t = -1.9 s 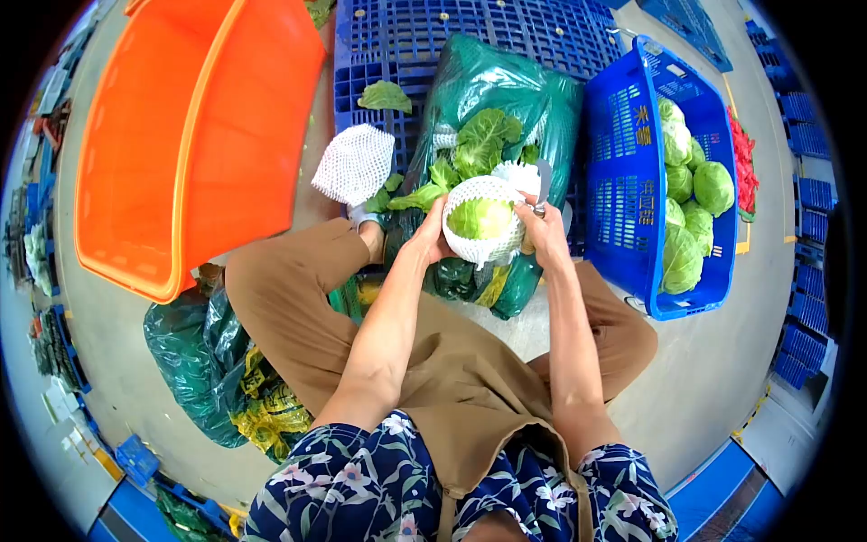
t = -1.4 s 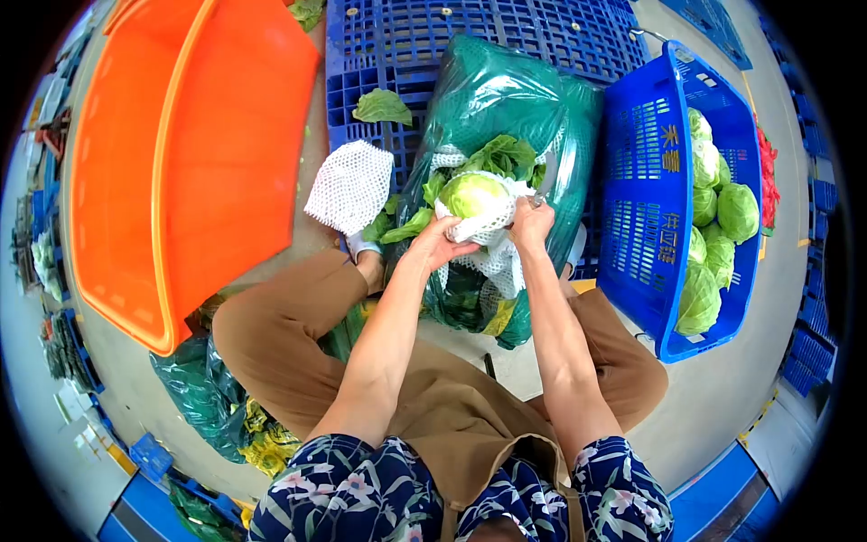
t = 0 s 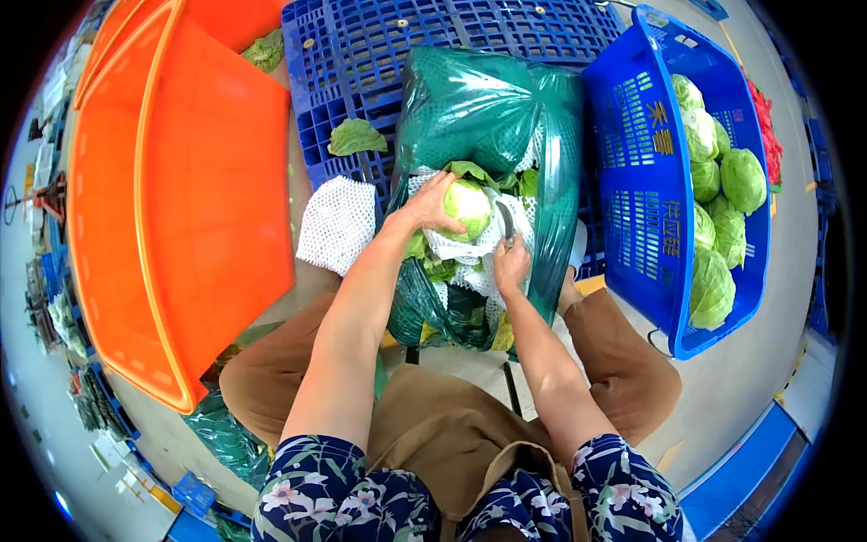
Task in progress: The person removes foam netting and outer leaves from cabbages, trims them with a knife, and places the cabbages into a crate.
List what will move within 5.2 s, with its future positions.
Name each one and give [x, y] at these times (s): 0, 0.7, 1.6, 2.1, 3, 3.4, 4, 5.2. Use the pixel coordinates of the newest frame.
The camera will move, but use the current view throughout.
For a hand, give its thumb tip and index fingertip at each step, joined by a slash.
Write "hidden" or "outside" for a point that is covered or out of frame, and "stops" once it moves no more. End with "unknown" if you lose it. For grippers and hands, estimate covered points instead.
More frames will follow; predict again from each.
curved knife with wooden handle: [508, 228] [486, 222] [508, 229] [518, 246] [536, 281] hidden hidden hidden
green cabbage: [462, 210] [466, 214] [477, 212] [478, 286] [489, 279] [501, 284] [527, 295] [500, 315]
white foam net: [471, 241] [484, 248] [480, 248] [474, 268] [473, 247] [471, 275] [485, 392] hidden
left hand: [459, 231]/[454, 174] [480, 239]/[460, 183] [486, 236]/[468, 185] [464, 286]/[442, 268] [464, 235]/[459, 245] [465, 217]/[488, 226] [494, 358]/[490, 318] [422, 278]/[407, 268]
right hand: [502, 242]/[512, 237] [489, 246]/[498, 244] [509, 240]/[516, 235] [502, 260]/[504, 257] [525, 276]/[515, 266] unknown

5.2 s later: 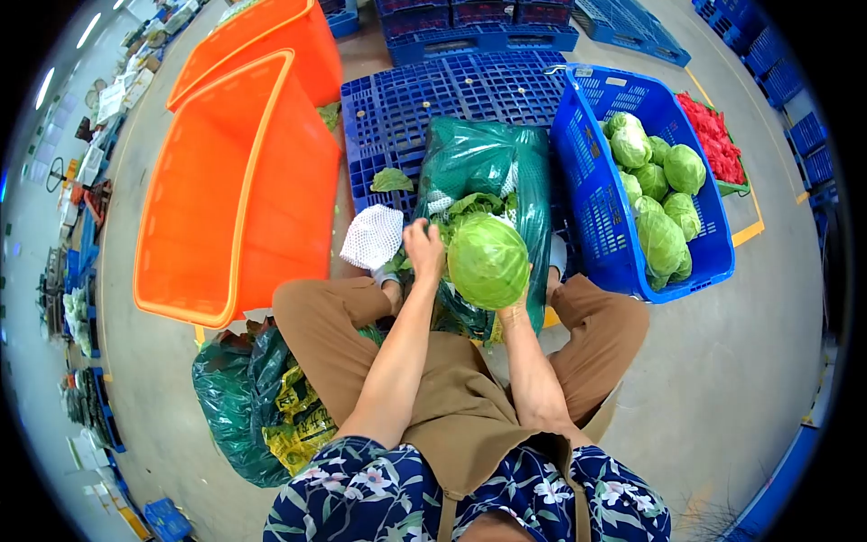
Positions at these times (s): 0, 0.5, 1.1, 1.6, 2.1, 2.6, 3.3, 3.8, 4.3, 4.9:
curved knife with wooden handle: hidden [491, 235] [499, 217] [490, 206] [457, 240] [412, 285] [390, 275] [512, 164] [476, 284] [495, 257]
green cabbage: [488, 260] [447, 284] [452, 285] [449, 269] [468, 235] [470, 229] [462, 223] [465, 239] [432, 260] [449, 283]
left hand: [433, 224]/[424, 222] [408, 254]/[441, 253] [412, 267]/[434, 256] [397, 257]/[428, 248] [397, 242]/[436, 234] [395, 244]/[418, 223] [396, 240]/[410, 225] [386, 248]/[421, 228] [400, 259]/[410, 240] [408, 258]/[432, 247]
right hand: [527, 261]/[502, 249] [476, 247]/[468, 236] [481, 240]/[484, 238] [479, 219]/[488, 217] [435, 281]/[434, 232] [432, 273]/[428, 268] [412, 268]/[411, 263] [510, 185]/[516, 183] [469, 243]/[458, 273] [470, 244]/[463, 247]

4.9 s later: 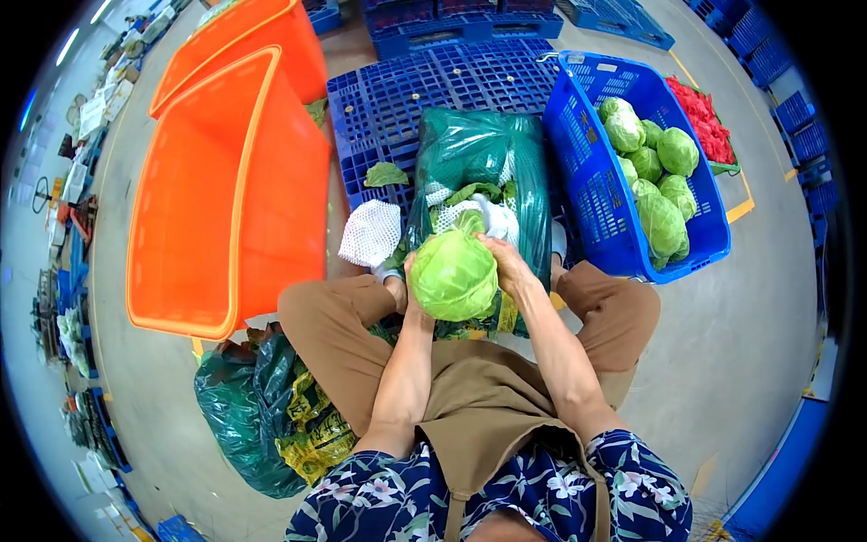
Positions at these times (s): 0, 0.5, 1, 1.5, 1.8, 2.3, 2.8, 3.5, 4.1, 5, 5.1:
curved knife with wooden handle: [503, 246] [515, 225] [523, 242] [529, 256] [494, 278] [473, 288] [462, 313] [482, 266] [491, 232] [508, 229] [511, 239]
green cabbage: [454, 275] [459, 285] [499, 227] [620, 144] stops
green cabbage: hidden hidden hidden hidden hidden hidden hidden [464, 236] [472, 209] [472, 226] [480, 231]
white foam net: hidden hidden hidden hidden hidden [441, 292] [441, 299] [463, 237] [472, 206] [481, 225] [485, 227]
left hand: [416, 252]/[440, 239] [439, 260]/[468, 257] [504, 211]/[528, 205] [590, 122]/[611, 137] [461, 257]/[456, 260] [420, 279]/[417, 280] [435, 278]/[438, 277] [444, 199]/[451, 210] [454, 225]/[449, 214] [470, 213]/[478, 210] [486, 218]/[485, 213]
right hand: [479, 234]/[471, 237] [489, 239]/[494, 234] [491, 251]/[491, 252] [514, 260]/[514, 261] [478, 275]/[479, 274] [459, 295]/[459, 298] [454, 309]/[457, 309] [480, 250]/[481, 244] [487, 210]/[491, 213] [499, 227]/[502, 225] [505, 235]/[509, 233]

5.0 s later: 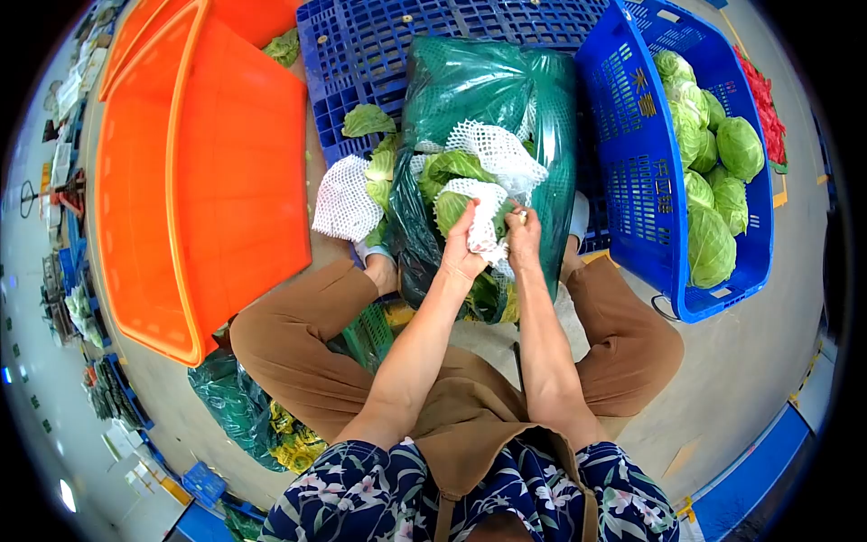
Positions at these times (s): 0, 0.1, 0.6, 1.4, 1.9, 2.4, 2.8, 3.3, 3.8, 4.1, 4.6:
curved knife with wooden handle: [519, 217] [522, 226] [504, 244] [478, 236] [460, 230] hidden hidden hidden [519, 277] [568, 254] [483, 246]
green cabbage: [470, 213] [481, 220] [469, 232] [424, 239] [430, 239] [453, 235] [451, 252] [459, 244] stops
white foam net: [482, 217] [488, 219] [447, 229] [421, 214] stops
left hand: [468, 201]/[479, 194] [490, 212]/[490, 199] [430, 221]/[419, 209] [431, 251]/[406, 225] [444, 252]/[438, 232] [465, 247]/[452, 213] [447, 276]/[432, 229] [466, 267]/[437, 222] [464, 262]/[436, 223] stops
right hand: [507, 214]/[511, 210] [514, 220]/[520, 216] [504, 228]/[508, 222] [449, 220]/[452, 212] [437, 229]/[452, 219] [465, 206]/[478, 189] [470, 195]/[484, 178] [482, 269]/[497, 257] [507, 260]/[508, 271] [554, 270]/[569, 264] [489, 255]/[489, 252]

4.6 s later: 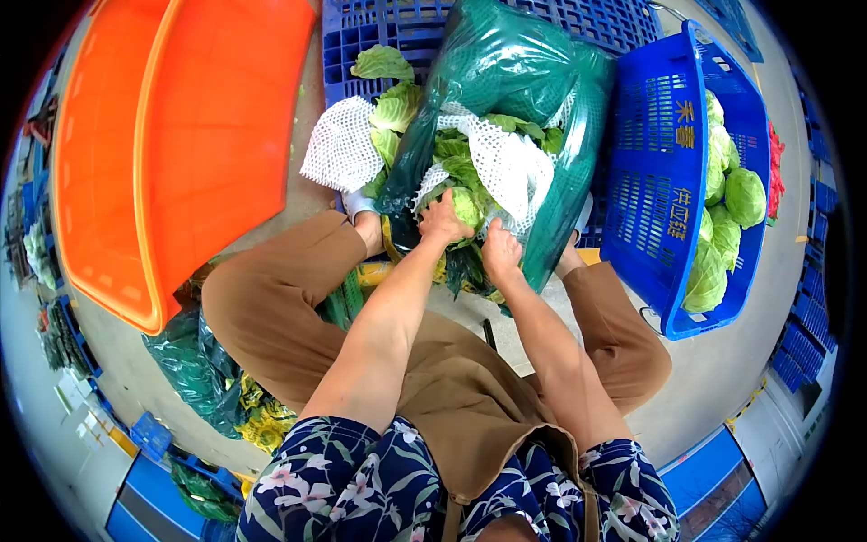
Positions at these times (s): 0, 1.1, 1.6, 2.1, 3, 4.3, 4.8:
curved knife with wooden handle: [490, 224] hidden [573, 247] [664, 289] [539, 233] [513, 267] [524, 238]
green cabbage: [458, 210] [447, 222] [435, 206] [669, 189] [724, 196] stops
left hand: [472, 236]/[445, 189] [455, 226]/[447, 188] [413, 237]/[475, 218] [737, 282]/[715, 219] [510, 280]/[504, 273] [490, 277]/[494, 277] [486, 270]/[499, 277]
right hand: [494, 235]/[495, 232] [505, 233]/[504, 221] [554, 253]/[539, 246] [709, 298]/[704, 250] [530, 254]/[537, 250] [519, 244]/[516, 224] [525, 251]/[530, 246]

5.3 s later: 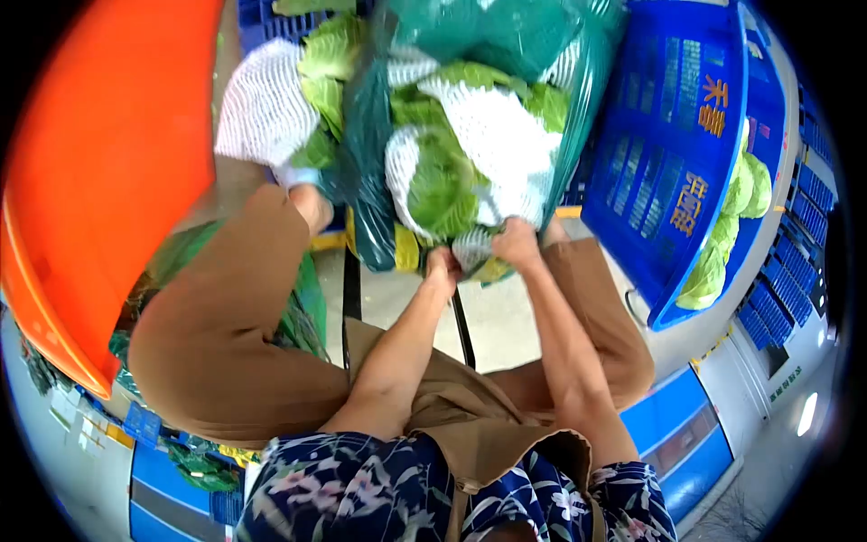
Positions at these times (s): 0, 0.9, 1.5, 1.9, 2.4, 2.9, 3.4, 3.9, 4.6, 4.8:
curved knife with wooden handle: [502, 201] [511, 201] [501, 221] [493, 238] [494, 125] [534, 128] [501, 173] [527, 219] [452, 158] [449, 150]
green cabbage: [473, 249] [480, 236] [468, 200] [467, 187] [458, 176] [465, 137] [436, 151] [407, 151] [417, 148] [420, 146]
white foam net: [473, 247] [477, 233] [468, 210] [474, 208] [467, 156] [468, 183] [466, 174] [473, 204] [491, 205] [491, 205]
left hand: [447, 242]/[461, 243] [455, 220]/[477, 226] [457, 194]/[457, 179] [443, 202]/[437, 181] [455, 192]/[455, 164] [472, 151]/[433, 103] [469, 163]/[450, 113] [419, 157]/[382, 101] [439, 184]/[401, 102] [446, 180]/[408, 101]
right hand: [498, 235]/[505, 230] [500, 218]/[505, 213] [492, 207]/[492, 185] [506, 204]/[519, 180] [459, 155]/[492, 129] [520, 139]/[531, 142] [490, 188]/[498, 181] [517, 229]/[532, 226] [453, 193]/[462, 185] [453, 184]/[462, 179]

